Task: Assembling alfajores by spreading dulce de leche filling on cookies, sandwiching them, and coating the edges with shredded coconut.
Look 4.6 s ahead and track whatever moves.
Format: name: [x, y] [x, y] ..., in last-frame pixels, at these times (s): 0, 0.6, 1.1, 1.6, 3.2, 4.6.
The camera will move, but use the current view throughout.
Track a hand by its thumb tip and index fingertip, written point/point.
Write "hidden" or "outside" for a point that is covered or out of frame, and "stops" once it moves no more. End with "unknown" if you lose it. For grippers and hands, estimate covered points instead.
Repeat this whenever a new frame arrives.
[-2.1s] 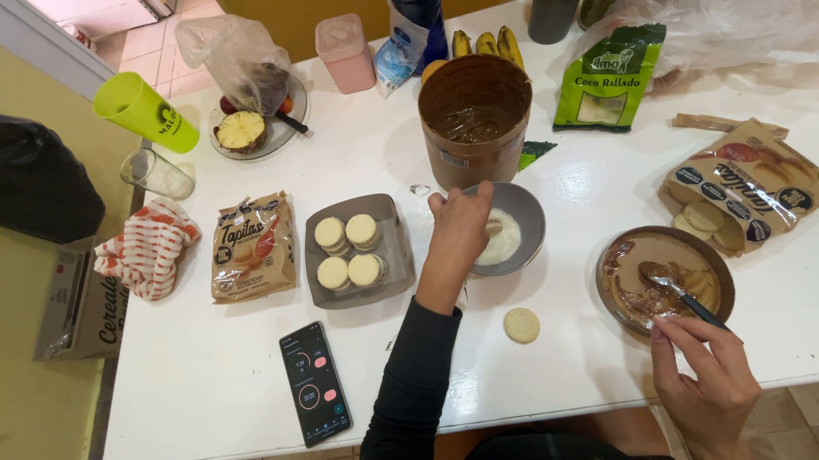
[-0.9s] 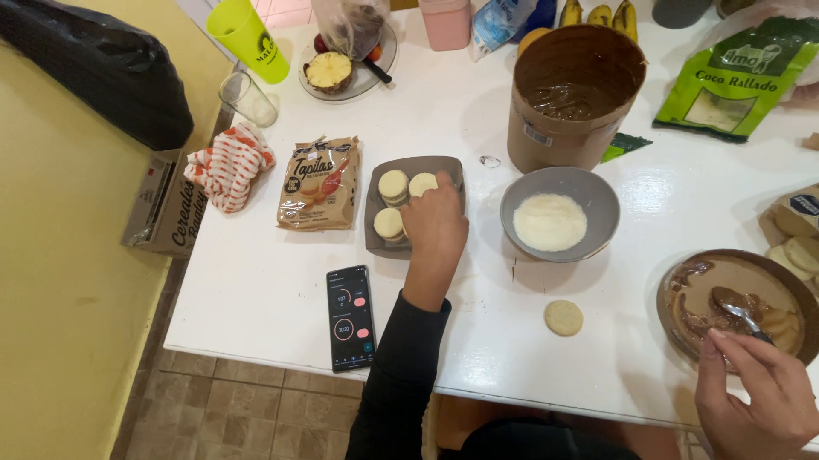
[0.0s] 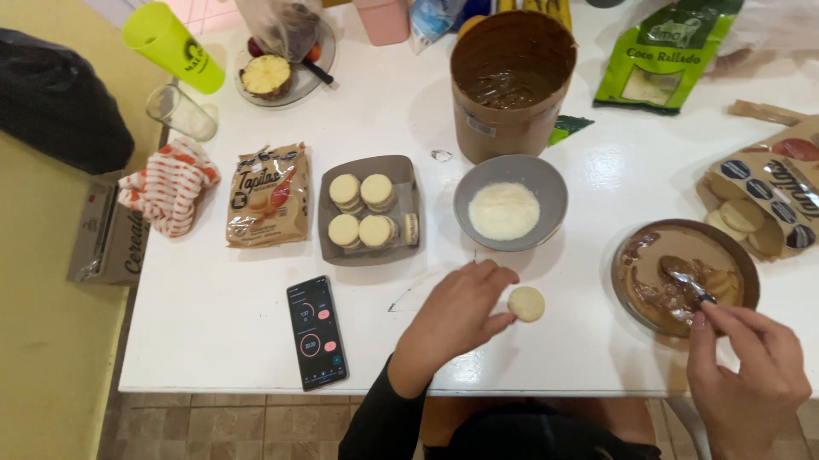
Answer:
round pale cookie (alfajor base): [526, 303] [530, 308] [548, 304] [486, 307] [434, 325] [510, 134]
black-handled spoon: [694, 286] [695, 302] [694, 303] [686, 307] hidden [636, 110]
left hand: [512, 316]/[514, 284] [513, 324]/[522, 297] [550, 304]/[551, 292] [475, 284]/[500, 286] [442, 322]/[447, 311] [512, 172]/[504, 104]
right hand: [707, 307]/[711, 303] [704, 337]/[725, 319] [761, 254]/[748, 233] [686, 348]/[715, 347] [496, 47]/[497, 57] [726, 81]/[696, 70]

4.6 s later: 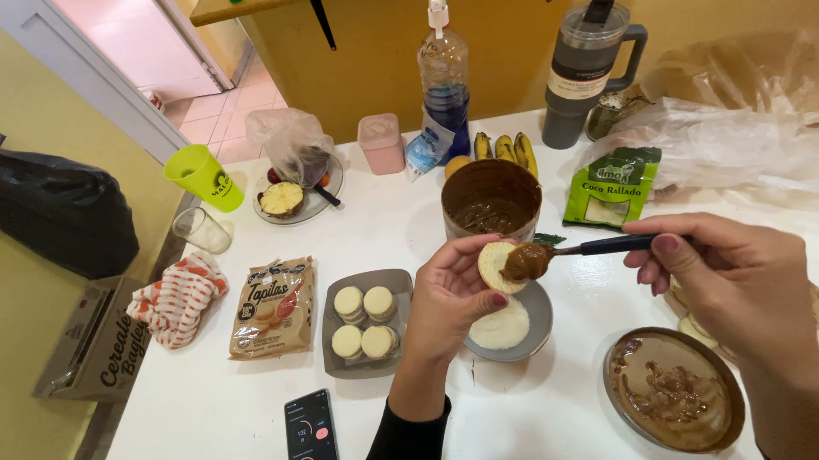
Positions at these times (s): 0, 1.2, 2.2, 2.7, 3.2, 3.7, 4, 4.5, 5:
round pale cookie (alfajor base): [502, 266] [498, 282] [531, 312] [511, 299] [514, 304] [514, 290] [515, 289] [469, 288] [527, 309]
black-handled spoon: [598, 247] [581, 308] [590, 311] [587, 306] [604, 306] [666, 361] [690, 384] [713, 410] [713, 410]
left hand: [506, 298]/[495, 241] [480, 304]/[502, 254] [527, 335]/[527, 283] [521, 322]/[503, 273] [513, 337]/[508, 270] [508, 321]/[511, 262] [498, 321]/[508, 261] [461, 324]/[459, 256] [523, 340]/[523, 276]
right hand: [657, 232]/[635, 223] [679, 348]/[666, 326] [717, 303]/[689, 299] [710, 308]/[684, 297] [744, 316]/[715, 311] unknown

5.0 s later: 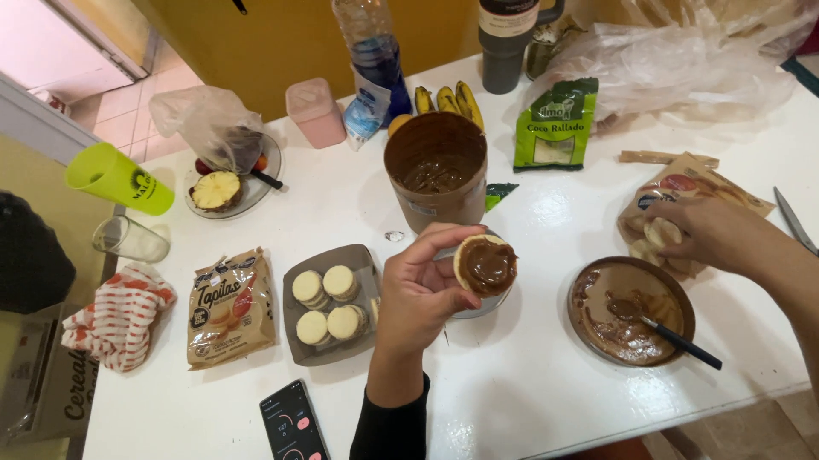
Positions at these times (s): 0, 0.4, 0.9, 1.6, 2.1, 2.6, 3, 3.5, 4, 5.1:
round pale cookie (alfajor base): [485, 266] [521, 282] [509, 276] [483, 277] [491, 281] [488, 281] [527, 273] [508, 232] [504, 227] [498, 274]
round pale cookie (alfajor top): [665, 233] [573, 280] [535, 276] [506, 270] [509, 268] [505, 266] [525, 255] [502, 241] [503, 241] [504, 280]
black-handled spoon: [663, 331] [663, 331] hidden hidden hidden hidden hidden [659, 321] [665, 320] [578, 268]
left hand: [485, 299]/[477, 232] [525, 317]/[513, 249] [522, 303]/[515, 244] [483, 296]/[501, 242] [496, 293]/[502, 244] [487, 292]/[499, 240] [519, 297]/[482, 221] [493, 243]/[497, 225] [508, 250]/[495, 224] [524, 291]/[516, 263]
right hand: [660, 252]/[644, 217] [574, 323]/[573, 256] [546, 308]/[542, 258] [536, 319]/[530, 279] [520, 316]/[516, 277] [512, 300]/[513, 271] [531, 281]/[541, 250] [660, 320]/[695, 288] [692, 337]/[688, 328] [615, 257]/[600, 263]

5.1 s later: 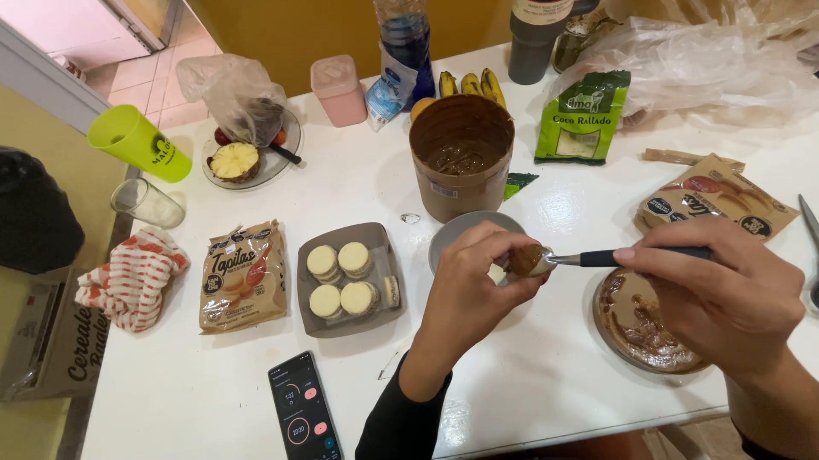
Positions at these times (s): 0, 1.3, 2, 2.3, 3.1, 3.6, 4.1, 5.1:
round pale cookie (alfajor base): [521, 258] [531, 241] [523, 223] [527, 233] [520, 224] [527, 230] [539, 249] [552, 286]
round pale cookie (alfajor top): [526, 264] [528, 253] [512, 228] [519, 238] [510, 228] [518, 234] [529, 254] [550, 304]
black-handled spoon: [601, 258] [639, 258] [617, 275] [631, 276] [625, 291] [621, 289] [649, 286] [657, 270]
left hand: [545, 276]/[540, 248] [534, 253]/[527, 224] [508, 225]/[506, 208] [520, 240]/[517, 216] [512, 228]/[512, 213] [519, 236]/[517, 221] [531, 261]/[528, 233] [552, 325]/[544, 274]
right hand: [645, 246]/[630, 251] [696, 258]/[697, 260] [685, 272]/[672, 284] [711, 270]/[689, 278] [706, 289]/[678, 302] [704, 287]/[681, 296] [736, 281]/[720, 287] [732, 242]/[707, 244]

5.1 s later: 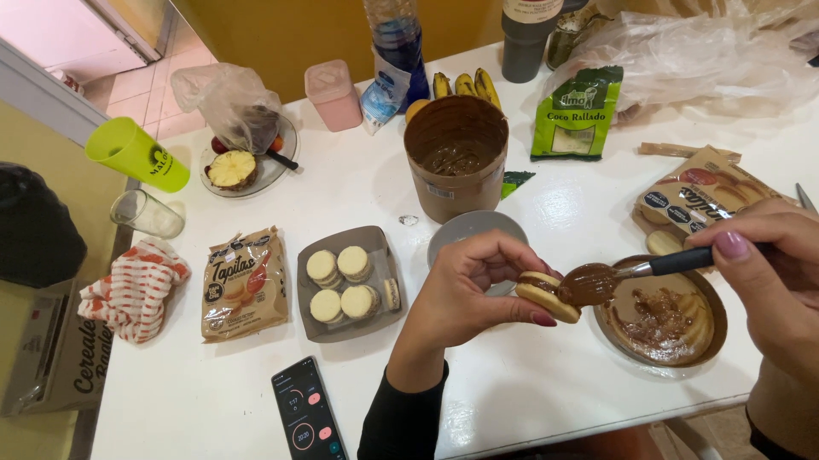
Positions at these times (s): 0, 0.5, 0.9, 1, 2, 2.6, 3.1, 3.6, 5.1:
round pale cookie (alfajor base): [548, 285] [544, 273] [536, 255] [536, 256] [532, 247] [533, 253] [496, 224] [478, 249] [482, 252]
round pale cookie (alfajor top): [546, 303] [542, 290] [533, 272] [533, 273] [531, 264] [524, 267] [498, 236] [478, 258] [482, 260]
black-handled spoon: [653, 266] [655, 291] [657, 292] [658, 292] [663, 293] [658, 298] [708, 332] [700, 323] [705, 324]
left hand: [548, 323]/[539, 273] [545, 303]/[531, 264] [541, 290]/[516, 248] [542, 290]/[516, 249] [538, 277]/[513, 239] [524, 274]/[506, 241] [512, 241]/[495, 223] [464, 253]/[471, 241] [453, 256]/[466, 231]
right hand: [726, 235]/[701, 238] [753, 302]/[734, 290] unknown

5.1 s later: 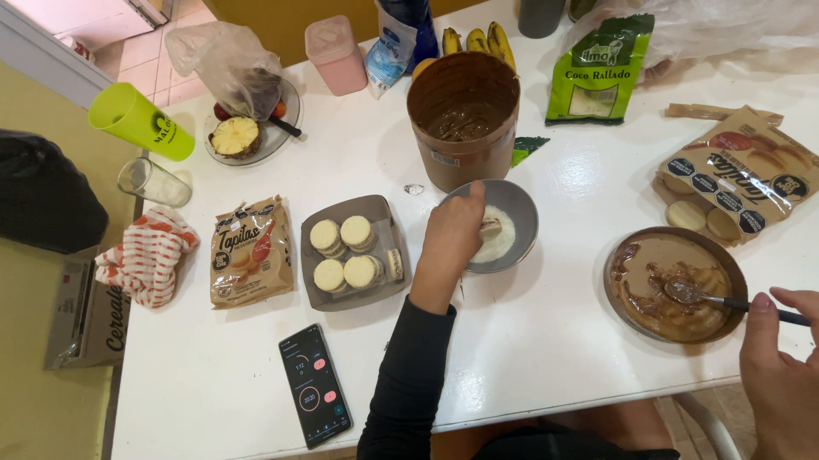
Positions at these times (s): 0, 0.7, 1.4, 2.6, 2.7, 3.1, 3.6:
left hand: [459, 228]/[474, 202] [488, 230]/[493, 203] [489, 234]/[487, 209] [471, 232]/[485, 208] [477, 234]/[485, 209] [474, 235]/[491, 211] [485, 237]/[485, 212]

